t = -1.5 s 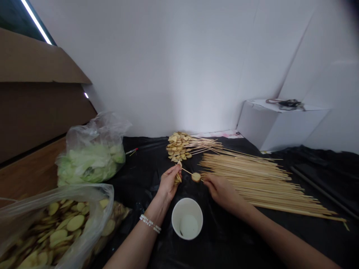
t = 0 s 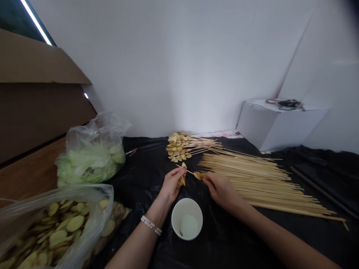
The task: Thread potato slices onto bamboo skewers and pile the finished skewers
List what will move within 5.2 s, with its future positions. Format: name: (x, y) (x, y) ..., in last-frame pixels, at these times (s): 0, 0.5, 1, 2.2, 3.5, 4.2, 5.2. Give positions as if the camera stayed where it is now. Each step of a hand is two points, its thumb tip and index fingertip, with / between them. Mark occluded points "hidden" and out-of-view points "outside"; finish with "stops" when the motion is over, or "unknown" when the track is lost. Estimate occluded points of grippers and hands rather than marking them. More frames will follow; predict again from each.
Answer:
left hand: (187, 169)/(185, 169) (190, 170)/(188, 172) (191, 172)/(190, 173) (193, 173)/(193, 175) (192, 172)/(194, 172) stops

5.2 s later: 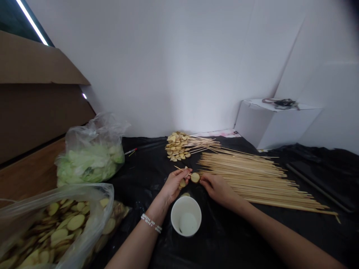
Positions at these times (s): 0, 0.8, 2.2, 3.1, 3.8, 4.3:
handful of potato slices: (183, 182) (184, 182) (176, 174) (173, 174) (176, 171) (176, 176)
left hand: (190, 169)/(192, 169) (190, 171)/(191, 171) (175, 170)/(177, 161) (174, 165)/(173, 168) (181, 174)/(179, 160) (173, 161)/(179, 164)

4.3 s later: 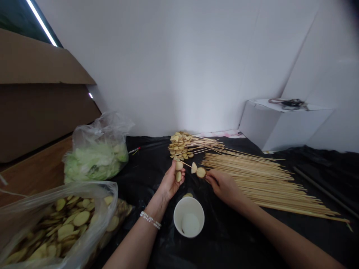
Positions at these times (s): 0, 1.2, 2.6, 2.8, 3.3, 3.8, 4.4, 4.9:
left hand: (176, 161)/(182, 164) (174, 163)/(174, 162) (176, 163)/(174, 162) (177, 164)/(175, 163) (178, 165)/(176, 164) (179, 165)/(177, 164) (176, 163)/(178, 163) (174, 164)/(174, 163)

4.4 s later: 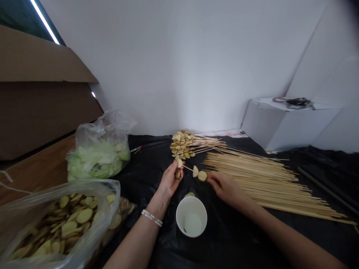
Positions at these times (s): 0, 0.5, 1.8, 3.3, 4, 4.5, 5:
bamboo skewer with potato slices: (203, 176) (200, 174) (199, 173) (197, 172) stops
half-round potato slice: (195, 171) (193, 170) (191, 170) (189, 169) stops
left hand: (178, 162)/(180, 162) (175, 163)/(175, 161) (177, 163)/(177, 162) (176, 163)/(176, 162) (178, 164)/(179, 162) (180, 164)/(181, 163) (185, 163)/(184, 164)

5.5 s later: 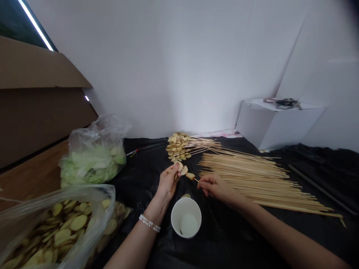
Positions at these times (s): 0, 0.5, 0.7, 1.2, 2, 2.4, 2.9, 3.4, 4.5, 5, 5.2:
bamboo skewer with potato slices: (191, 176) (192, 173) (195, 169) (196, 170) (192, 138) (186, 138) stops
half-round potato slice: (184, 170) (185, 169) (189, 165) (189, 165) (186, 137) hidden hidden hidden hidden hidden hidden
round potato slice: (178, 166) (178, 167) (181, 161) (182, 162) (180, 135) (175, 136) stops
handful of potato slices: (177, 176) (177, 177) (173, 172) (177, 173) (178, 178) (178, 179) (171, 171) (172, 172) (173, 176) (177, 174) (180, 173)
bare bamboo skewer: hidden hidden hidden hidden hidden hidden hidden hidden hidden (194, 173) (185, 178)
right hand: (200, 183)/(199, 191) (203, 179)/(204, 187) (206, 176)/(206, 184) (206, 176)/(206, 182) (202, 140)/(199, 141) (192, 137)/(191, 138) (194, 149)/(193, 151) (186, 201)/(184, 200) (206, 173)/(207, 177) (186, 180)/(180, 176) (186, 182)/(180, 178)

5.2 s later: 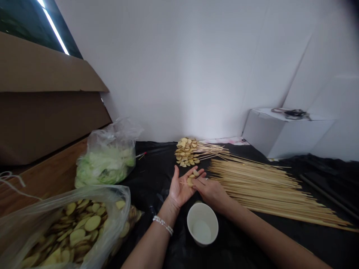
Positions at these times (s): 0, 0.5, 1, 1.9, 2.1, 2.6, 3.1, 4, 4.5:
bare bamboo skewer: (196, 182) (198, 176) (203, 176) (200, 174) stops
left hand: (179, 165)/(197, 167) (183, 166)/(199, 168) (194, 174)/(198, 175) (188, 172)/(188, 167) (188, 171)/(188, 165) (187, 171)/(185, 168) (188, 171)/(187, 165) (189, 171)/(188, 169) (189, 172)/(188, 168)
right hand: (197, 187)/(191, 182) (202, 180)/(200, 179) (204, 180)/(199, 175) (209, 180)/(203, 175) stops

